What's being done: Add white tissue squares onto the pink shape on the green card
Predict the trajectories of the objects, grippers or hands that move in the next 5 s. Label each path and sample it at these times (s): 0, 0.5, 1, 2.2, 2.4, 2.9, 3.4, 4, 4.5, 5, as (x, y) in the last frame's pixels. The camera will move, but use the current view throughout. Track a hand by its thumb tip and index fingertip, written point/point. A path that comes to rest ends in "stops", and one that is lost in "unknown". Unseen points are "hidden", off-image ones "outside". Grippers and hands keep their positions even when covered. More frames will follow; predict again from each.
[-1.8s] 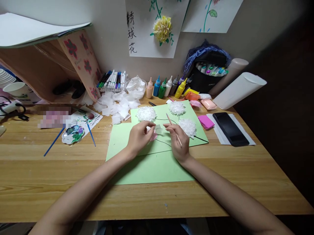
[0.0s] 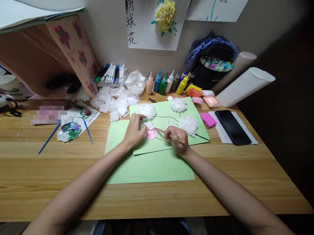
pointed wooden craft stick: (170, 135) (167, 133) (160, 120) (172, 128) (169, 128) (174, 128) (170, 132) (166, 129) (157, 117) (165, 123)
left hand: (143, 126)/(146, 119) (141, 123)/(144, 119) (141, 123)/(144, 119) (147, 123)/(147, 125) (143, 119)/(142, 122) (154, 127)/(154, 128) (154, 123)/(152, 122) (139, 118)/(143, 120) stops
right hand: (171, 129)/(166, 140) (167, 126)/(162, 137) (156, 109)/(160, 126) (177, 116)/(169, 133) (172, 117)/(165, 133) (180, 119)/(171, 134) (172, 125)/(167, 138) (167, 120)/(164, 134) (151, 106)/(157, 123) (163, 112)/(164, 129)

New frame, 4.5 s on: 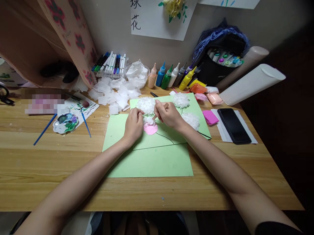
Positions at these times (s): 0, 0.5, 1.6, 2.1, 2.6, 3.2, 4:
pointed wooden craft stick: (160, 112) (167, 119) (184, 109) (171, 123) (166, 125) (169, 125) (163, 133)
white tissue square: hidden hidden (174, 121) (165, 125) (153, 128) (152, 129) (149, 123)
left hand: (140, 113)/(143, 116) (140, 114)/(144, 116) (140, 113)/(143, 116) (140, 114)/(143, 115) (143, 122)/(143, 116) (149, 131)/(147, 134) (143, 120)/(144, 124)
right hand: (154, 100)/(159, 119) (166, 107)/(166, 125) (174, 111)/(175, 113) (167, 127)/(167, 127) (158, 127)/(163, 127) (168, 123)/(162, 127) (164, 129)/(160, 140)

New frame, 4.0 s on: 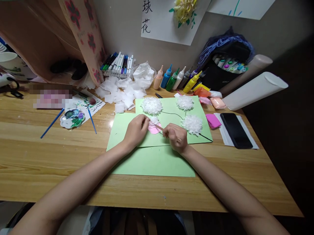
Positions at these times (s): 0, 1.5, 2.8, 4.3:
pointed wooden craft stick: (167, 133) (168, 113) (158, 110) (165, 146)
green card with white tissue flowers: (172, 121) (172, 121) (168, 116) (181, 119)
left hand: (148, 119)/(149, 123) (145, 118)/(146, 123) (145, 119)/(146, 125) (149, 110)/(146, 110)
right hand: (170, 128)/(164, 139) (166, 98)/(168, 117) (156, 97)/(157, 115) (176, 135)/(168, 153)

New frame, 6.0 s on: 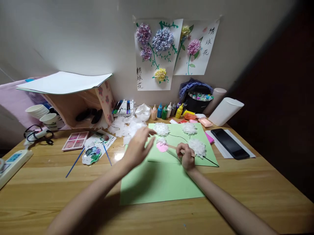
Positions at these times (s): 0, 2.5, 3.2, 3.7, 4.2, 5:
pointed wooden craft stick: (175, 149) (186, 158) (179, 153) (180, 153) (175, 154) (180, 149)
right hand: (186, 144)/(178, 155) (182, 148)/(175, 159) (183, 148)/(176, 158) (184, 147)/(177, 157) (175, 153)/(172, 157) (181, 149)/(178, 153)

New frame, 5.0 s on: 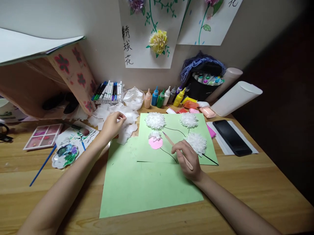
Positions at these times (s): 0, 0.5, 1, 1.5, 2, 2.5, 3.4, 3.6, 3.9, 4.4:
pointed wooden craft stick: (178, 151) (196, 154) (181, 153) (178, 149) (177, 144) (167, 131) (179, 138) (177, 137) (176, 137) (172, 136)
white tissue square: (123, 120) (171, 153) (167, 142) (160, 140) (157, 136) (157, 136) hidden hidden hidden hidden
left hand: (125, 118)/(124, 119) (166, 146)/(166, 148) (161, 139)/(162, 142) (156, 131)/(156, 131) (145, 126)/(148, 128) stops
right hand: (178, 151)/(174, 156) (203, 150)/(192, 161) (182, 149)/(177, 158) (179, 145)/(175, 154) (177, 138)/(173, 149) (161, 121)/(166, 135) (180, 127)/(176, 143) (178, 127)/(175, 143) (177, 128)/(173, 143) (172, 126)/(170, 141)

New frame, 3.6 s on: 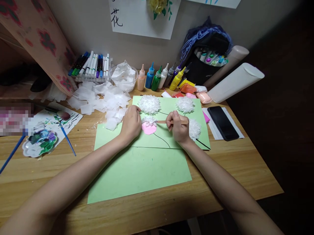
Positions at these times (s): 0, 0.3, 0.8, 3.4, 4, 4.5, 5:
pointed wooden craft stick: (172, 122) (171, 122) (166, 121) hidden (168, 142) (179, 134) (170, 137)
white tissue square: hidden hidden hidden hidden (119, 114) (137, 119) (120, 106)
left hand: (136, 112)/(140, 113) (136, 112)/(140, 113) (137, 112)/(141, 113) (133, 107)/(135, 107) (120, 113)/(119, 112) (138, 115)/(136, 115) (122, 100)/(123, 103)
right hand: (174, 111)/(169, 128) (172, 111)/(167, 128) (168, 109)/(164, 126) unknown

